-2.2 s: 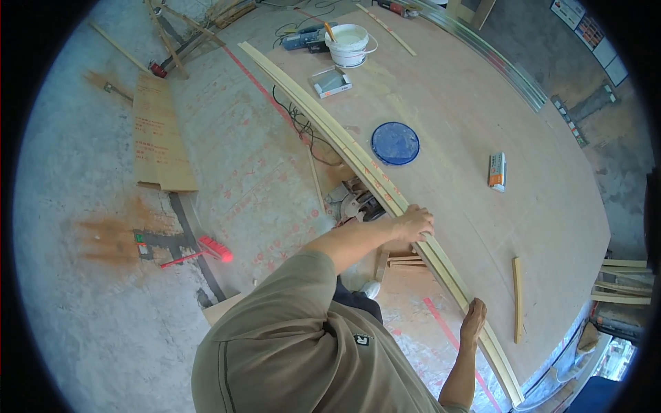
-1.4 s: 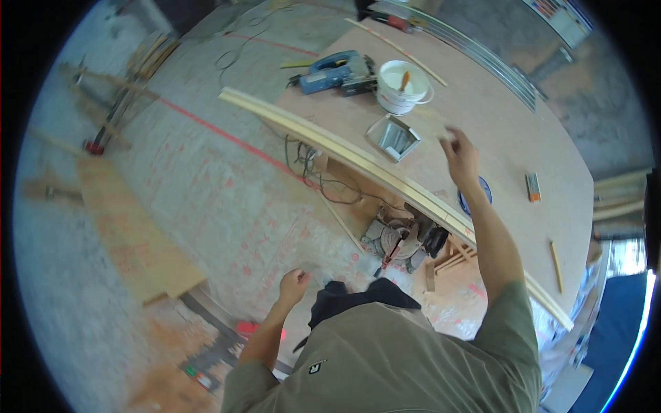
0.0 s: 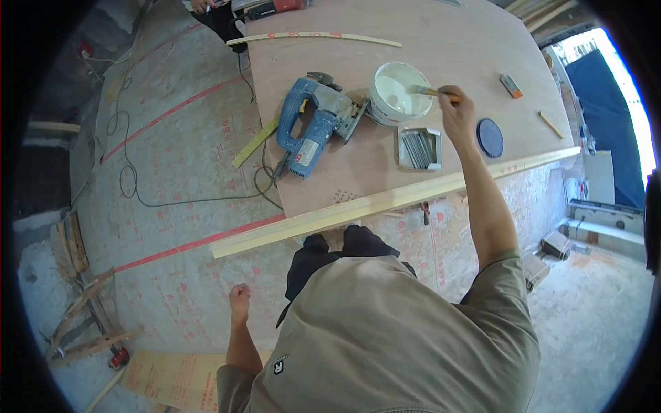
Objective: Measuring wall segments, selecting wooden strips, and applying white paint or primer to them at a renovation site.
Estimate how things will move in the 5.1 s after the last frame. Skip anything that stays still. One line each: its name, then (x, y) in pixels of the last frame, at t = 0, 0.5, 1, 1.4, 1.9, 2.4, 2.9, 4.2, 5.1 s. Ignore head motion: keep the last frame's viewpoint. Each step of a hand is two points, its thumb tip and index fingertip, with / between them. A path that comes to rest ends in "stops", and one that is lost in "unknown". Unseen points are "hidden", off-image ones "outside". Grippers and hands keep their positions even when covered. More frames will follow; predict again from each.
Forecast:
paintbrush with yellow handle: (434, 93) (421, 102) (435, 93) (433, 96) (422, 102) (444, 94) (334, 241) (268, 260) (232, 265)
left hand: (248, 288)/(249, 287) (258, 294)/(257, 292) (262, 294)/(260, 291) (264, 307)/(262, 304) (256, 307)/(253, 302) (248, 303)/(245, 302) (221, 244)/(213, 237) (210, 262)/(213, 259) (204, 266)/(207, 263)
right hand: (440, 97)/(438, 94) (444, 114)/(438, 117) (437, 87)/(433, 91) (458, 96)/(449, 102) (439, 121)/(432, 120) (460, 118)/(453, 114) (356, 244)/(352, 243) (266, 269)/(267, 262) (234, 281)/(233, 274)

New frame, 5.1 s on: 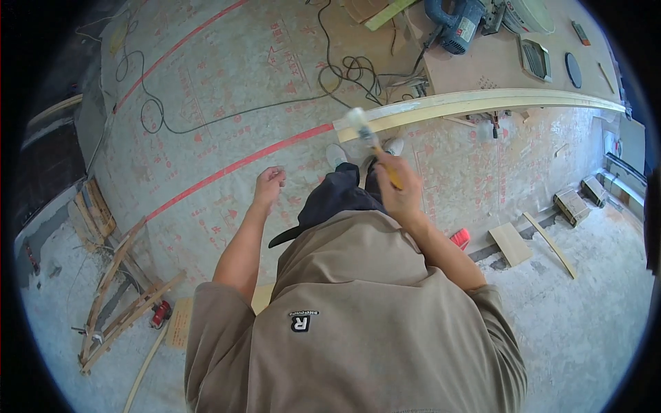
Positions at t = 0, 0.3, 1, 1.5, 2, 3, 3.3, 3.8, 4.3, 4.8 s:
paintbrush with yellow handle: (375, 147) (343, 164) (427, 131) (401, 143) (472, 121) (492, 120) (519, 115) (533, 120) (531, 114) (527, 110)
left hand: (283, 172)/(285, 169) (291, 163)/(292, 159) (283, 165)/(283, 162) (284, 169)/(284, 164) (286, 170)/(284, 167) (395, 117)/(394, 92) (389, 114)/(390, 95) (394, 117)/(397, 102) (388, 116)/(391, 102) (378, 115)/(376, 102)
right hand: (373, 170)/(374, 160) (356, 183)/(353, 172) (438, 146)/(437, 137) (418, 160)/(417, 148) (478, 134)/(478, 128) (499, 130)/(500, 121) (518, 128)/(519, 122) (527, 129)/(527, 123) stops

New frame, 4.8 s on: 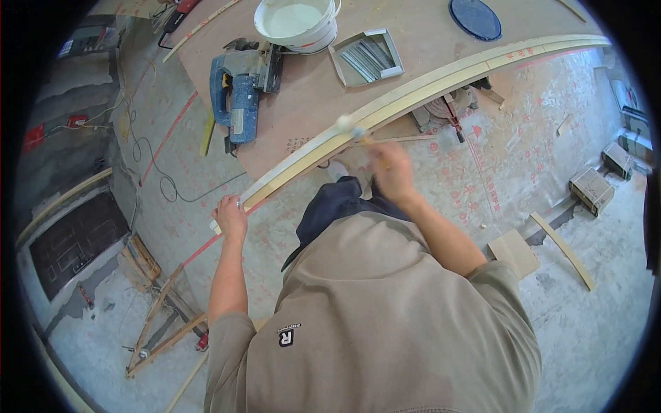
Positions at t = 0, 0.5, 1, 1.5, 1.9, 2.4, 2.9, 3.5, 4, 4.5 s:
paintbrush with yellow handle: (364, 139) (348, 152) outside outside outside (321, 7) (397, 4) (429, 111) (414, 120) (457, 90)
left hand: (241, 207)/(238, 197) (243, 207)/(241, 198) (265, 182)/(256, 169) (365, 86)/(361, 84) (364, 83)/(359, 83) (337, 171)/(334, 171) (328, 155)/(314, 136) (322, 150)/(319, 138) stops
right hand: (374, 157)/(372, 150) (367, 165)/(363, 156) (367, 0)/outside outside outside (354, 9)/(349, 10) (431, 23)/(425, 18) (438, 126)/(437, 119) (426, 133)/(425, 125) (464, 109)/(463, 103)

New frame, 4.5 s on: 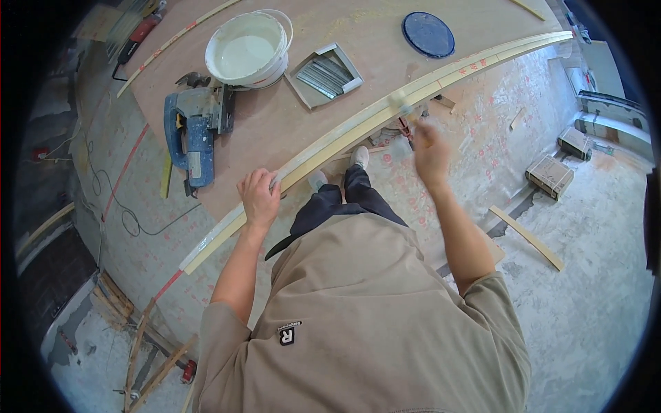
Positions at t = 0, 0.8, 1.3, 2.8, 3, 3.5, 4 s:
paintbrush with yellow handle: (409, 115) (434, 105) (463, 66) (283, 32) (296, 31) (481, 83) (458, 93)
left hand: (278, 184)/(275, 174) (278, 185)/(274, 175) (278, 185)/(274, 175) (321, 194)/(316, 189) (352, 195)/(343, 185) (326, 155)/(312, 137) (319, 153)/(314, 139)
right hand: (417, 133)/(416, 126) (439, 119)/(439, 112) (471, 75)/(468, 70) (315, 29)/(310, 32) (340, 28)/(338, 39) (492, 92)/(486, 86) (472, 101)/(469, 95)

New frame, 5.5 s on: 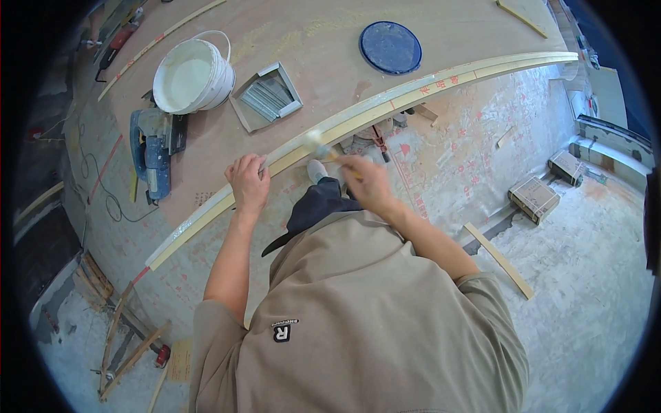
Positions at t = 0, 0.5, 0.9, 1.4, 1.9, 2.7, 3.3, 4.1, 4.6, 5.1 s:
paintbrush with yellow handle: (333, 155) (442, 99) (440, 97) (431, 100) (449, 92) (316, 37) (197, 62) (221, 64) (474, 33) (498, 81)
left hand: (266, 169)/(263, 159) (264, 170)/(261, 159) (260, 172)/(257, 159) (255, 174)/(252, 163) (254, 174)/(248, 164) (270, 169)/(260, 162) (283, 185)/(276, 181) (288, 174)/(282, 169) (346, 140)/(338, 125) (364, 111)/(355, 93)
right hand: (351, 166)/(349, 157) (449, 115)/(449, 107) (450, 105)/(449, 99) (446, 108)/(443, 102) (465, 97)/(462, 91) (341, 43)/(339, 34) (192, 59)/(205, 52) (244, 68)/(237, 64) (493, 54)/(488, 48) (503, 90)/(500, 87)

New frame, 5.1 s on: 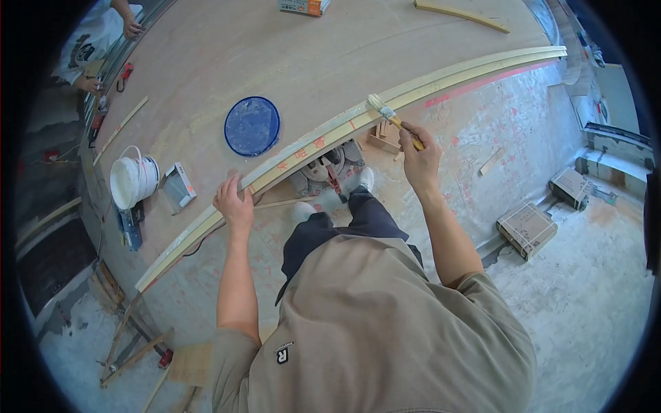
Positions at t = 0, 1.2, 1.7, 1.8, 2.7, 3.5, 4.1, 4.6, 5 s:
paintbrush with yellow handle: (397, 122) (412, 106) (388, 116) (432, 96) (303, 172) (116, 192) (121, 163) (150, 162) (139, 146)
left hand: (246, 190)/(236, 175) (248, 185)/(245, 176) (247, 188)/(243, 178) (247, 188)/(244, 177) (251, 184)/(248, 174) (249, 254)/(248, 256) (292, 287)/(292, 288) (270, 268)/(271, 268) (251, 246)/(249, 243)
right hand: (403, 132)/(403, 128) (414, 119)/(416, 111) (400, 126)/(398, 118) (437, 106)/(437, 99) (317, 182)/(312, 173) (115, 192)/(117, 179) (116, 154)/(124, 150) (156, 156)/(157, 157) (152, 129)/(150, 142)

